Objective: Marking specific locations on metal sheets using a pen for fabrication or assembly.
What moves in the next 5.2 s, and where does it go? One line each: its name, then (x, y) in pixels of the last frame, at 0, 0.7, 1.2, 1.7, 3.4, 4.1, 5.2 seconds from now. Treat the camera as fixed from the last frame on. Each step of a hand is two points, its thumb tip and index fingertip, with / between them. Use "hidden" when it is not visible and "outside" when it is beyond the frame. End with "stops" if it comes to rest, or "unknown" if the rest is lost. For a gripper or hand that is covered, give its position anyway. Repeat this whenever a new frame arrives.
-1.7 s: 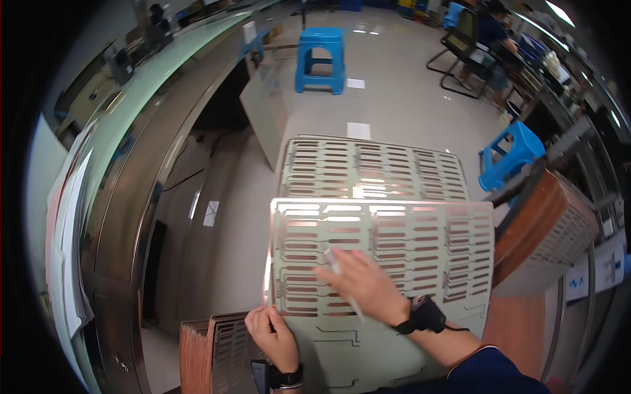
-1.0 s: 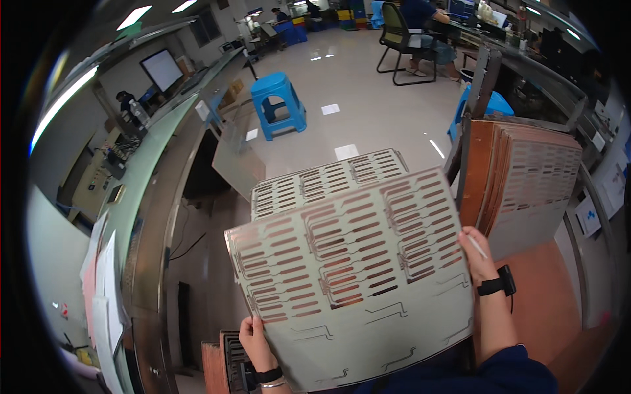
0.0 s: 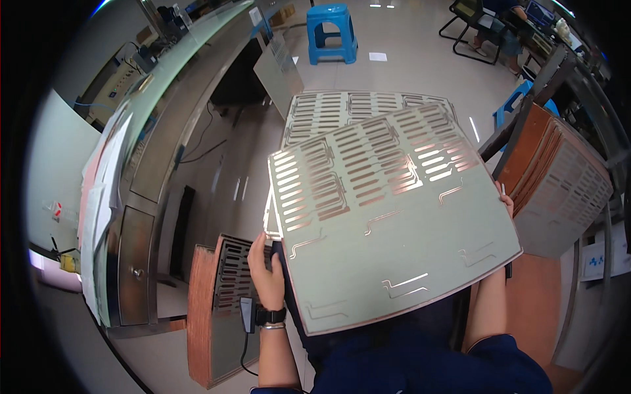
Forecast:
white pen-like tool: (503, 190) (530, 225) (443, 249) (428, 250) (400, 297) (391, 312) (419, 270)
pale green sheet with copper traces: (389, 212) (375, 196) (370, 199) (369, 199) (362, 201) (363, 201) (377, 208)
left hand: (273, 255)/(263, 234) (299, 272)/(311, 270) (279, 274)/(281, 281) (363, 300)/(377, 283) (300, 280)/(298, 264) (306, 278)/(300, 262) (362, 305)/(382, 282)
right hand: (500, 197)/(494, 183) (538, 220)/(528, 207) (425, 246)/(419, 229) (419, 247)/(407, 233) (389, 296)/(371, 288) (380, 306)/(362, 301) (405, 270)/(401, 250)

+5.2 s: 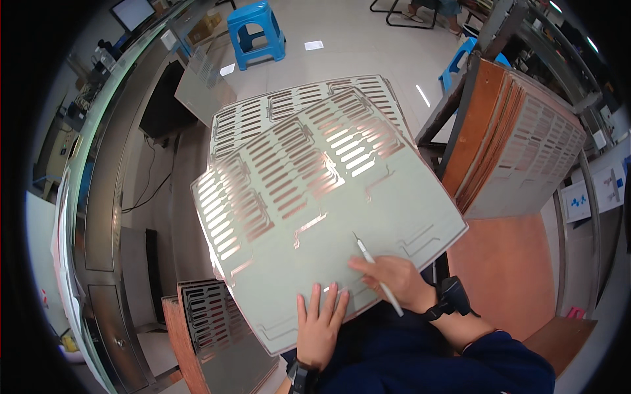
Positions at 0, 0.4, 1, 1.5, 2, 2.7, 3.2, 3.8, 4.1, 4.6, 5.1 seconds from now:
white pen-like tool: (380, 276) (395, 220) (478, 226) (370, 288) (349, 301) (357, 296) (354, 295) (335, 304) (328, 302) (325, 296) (309, 293)
pale green sheet with copper traces: (320, 217) (329, 235) (318, 224) (320, 236) (313, 240) (311, 240) (311, 239) (311, 239) (308, 238) (306, 236) (298, 236)
left hand: (333, 319)/(346, 292) (296, 330)/(290, 305) (251, 312)/(236, 299) (253, 310)/(240, 296) stops
right hand: (365, 278)/(354, 260) (392, 238)/(383, 219) (464, 212)/(458, 213) (355, 286)/(347, 277) (336, 296)/(321, 289) (341, 289)/(330, 282) (339, 286)/(329, 281) (322, 297)/(307, 293) (314, 295)/(299, 291) (310, 290)/(297, 285) (291, 289)/(278, 282)

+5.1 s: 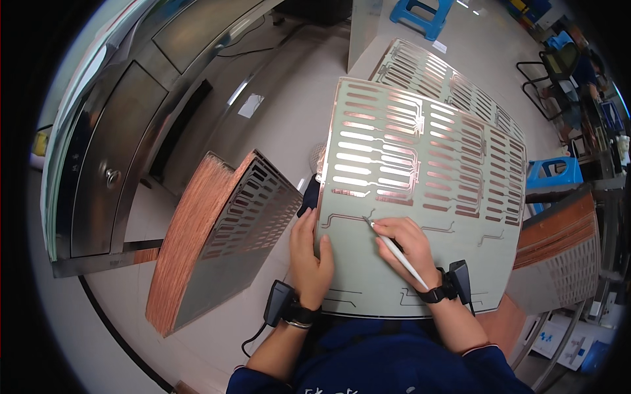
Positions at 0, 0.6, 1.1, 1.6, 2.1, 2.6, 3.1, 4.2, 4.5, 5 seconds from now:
white pen-like tool: (399, 256) (410, 256) (501, 295) (494, 304) (506, 306) (514, 356) outside (484, 260) (492, 263) (474, 297)
pale green sheet with copper traces: (424, 200) (428, 193) (461, 197) (483, 209) (519, 215) (608, 291) (536, 360) (575, 268) stops
pale green sheet with copper traces: (446, 84) (446, 84) (446, 84) (446, 84) (446, 84) (446, 84) (444, 161) (433, 152) (436, 157) (453, 188)
left hand: (324, 237)/(313, 211) (322, 239)/(313, 212) (307, 234)/(301, 212) (299, 223)/(288, 202) (300, 212)/(293, 190) (481, 248)/(492, 231) (384, 210)/(389, 196) (291, 154)/(286, 155) (285, 155)/(277, 165) (351, 245)/(358, 224)
right hand: (377, 241)/(377, 228) (388, 245)/(389, 232) (513, 278)/(512, 272) (504, 280)/(492, 282) (517, 282)/(505, 279) (532, 335)/(542, 310) outside (489, 246)/(499, 234) (493, 250)/(500, 236) (463, 281)/(470, 272)

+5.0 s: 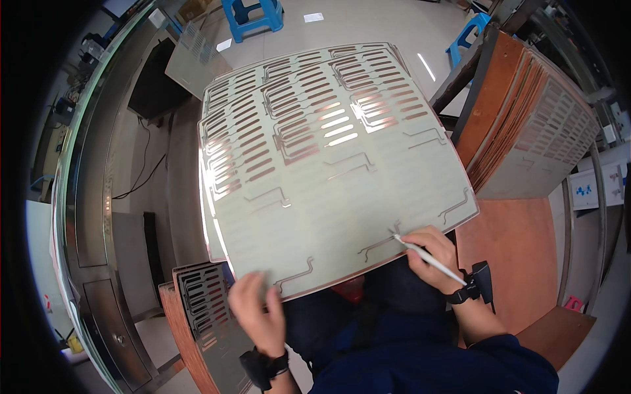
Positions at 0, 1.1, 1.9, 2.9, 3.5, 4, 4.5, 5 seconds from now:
white pen-like tool: (430, 259) (411, 263) (412, 266) (408, 247) (418, 217) (422, 214) (423, 212) (396, 268)
left hand: (272, 290)/(261, 275) (373, 274)/(383, 250) stops
right hand: (407, 251)/(405, 240) (398, 253)/(396, 242) (399, 253)/(399, 244) (393, 235)/(391, 222) (402, 206)/(401, 193) (405, 202)/(404, 191) (406, 201)/(405, 191) (376, 264)/(369, 255)

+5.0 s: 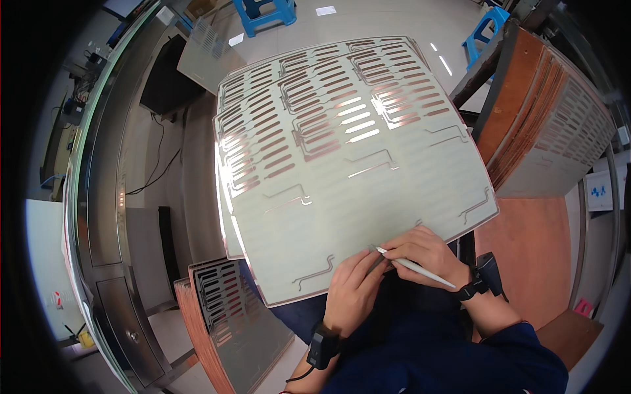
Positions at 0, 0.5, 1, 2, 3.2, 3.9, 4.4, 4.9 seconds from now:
white pen-like tool: (416, 268) (409, 266) (390, 269) (377, 247) (401, 281) (424, 281) (419, 279) (396, 296)
left hand: (379, 277)/(385, 261) (375, 273)/(379, 254) (352, 277)/(355, 260) (348, 256)/(347, 236) (362, 290)/(364, 274) (382, 289)/(389, 269) (381, 290)/(387, 271) (352, 302)/(356, 287)
right hand: (396, 263)/(391, 254) (391, 257)/(386, 251) (370, 263)/(360, 257) (360, 242)/(349, 230) (383, 276)/(372, 271) (406, 273)/(401, 267) (401, 273)/(396, 265) (376, 294)/(368, 287)

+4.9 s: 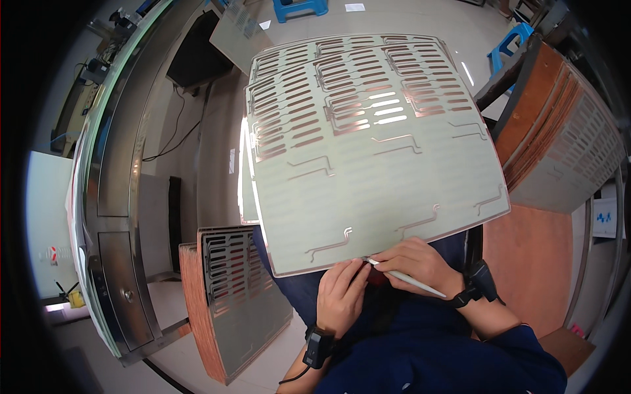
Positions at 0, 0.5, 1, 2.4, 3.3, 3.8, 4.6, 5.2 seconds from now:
white pen-like tool: (407, 279) (405, 278) (410, 269) (525, 200) (457, 240) (455, 243) (435, 239) (514, 222)
left hand: (361, 282)/(368, 266) (362, 281)/(368, 265) (364, 277)/(369, 260) (268, 228)/(262, 207) (261, 235)/(253, 217) stops
right hand: (387, 275)/(381, 266) (385, 270)/(378, 263) (390, 266)/(382, 256) (523, 185)/(523, 176) (432, 233)/(434, 221) (430, 232)/(434, 225) (432, 226)/(426, 209) (500, 204)/(506, 187)

